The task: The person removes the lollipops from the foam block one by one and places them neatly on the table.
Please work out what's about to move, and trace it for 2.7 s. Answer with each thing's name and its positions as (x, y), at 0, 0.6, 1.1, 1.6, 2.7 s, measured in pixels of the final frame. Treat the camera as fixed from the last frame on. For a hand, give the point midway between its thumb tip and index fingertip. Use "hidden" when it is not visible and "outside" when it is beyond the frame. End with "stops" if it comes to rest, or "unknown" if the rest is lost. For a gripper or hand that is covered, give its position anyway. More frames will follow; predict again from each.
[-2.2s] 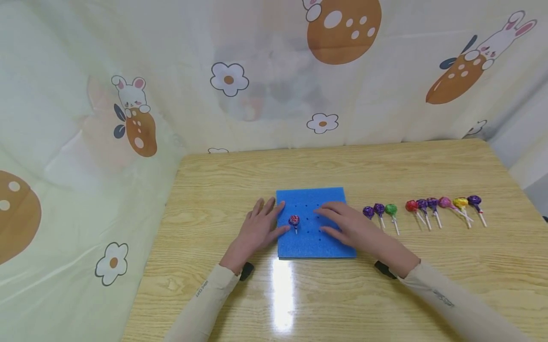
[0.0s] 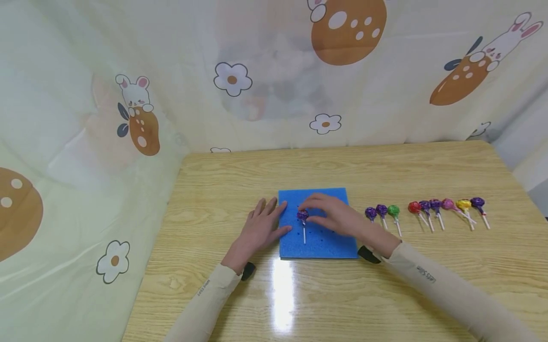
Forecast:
purple-wrapped lollipop with white stick: (303, 219) (314, 227) (329, 225) (350, 220) (398, 215)
right hand: (310, 214) (321, 221) (336, 220) (356, 214) (402, 209)

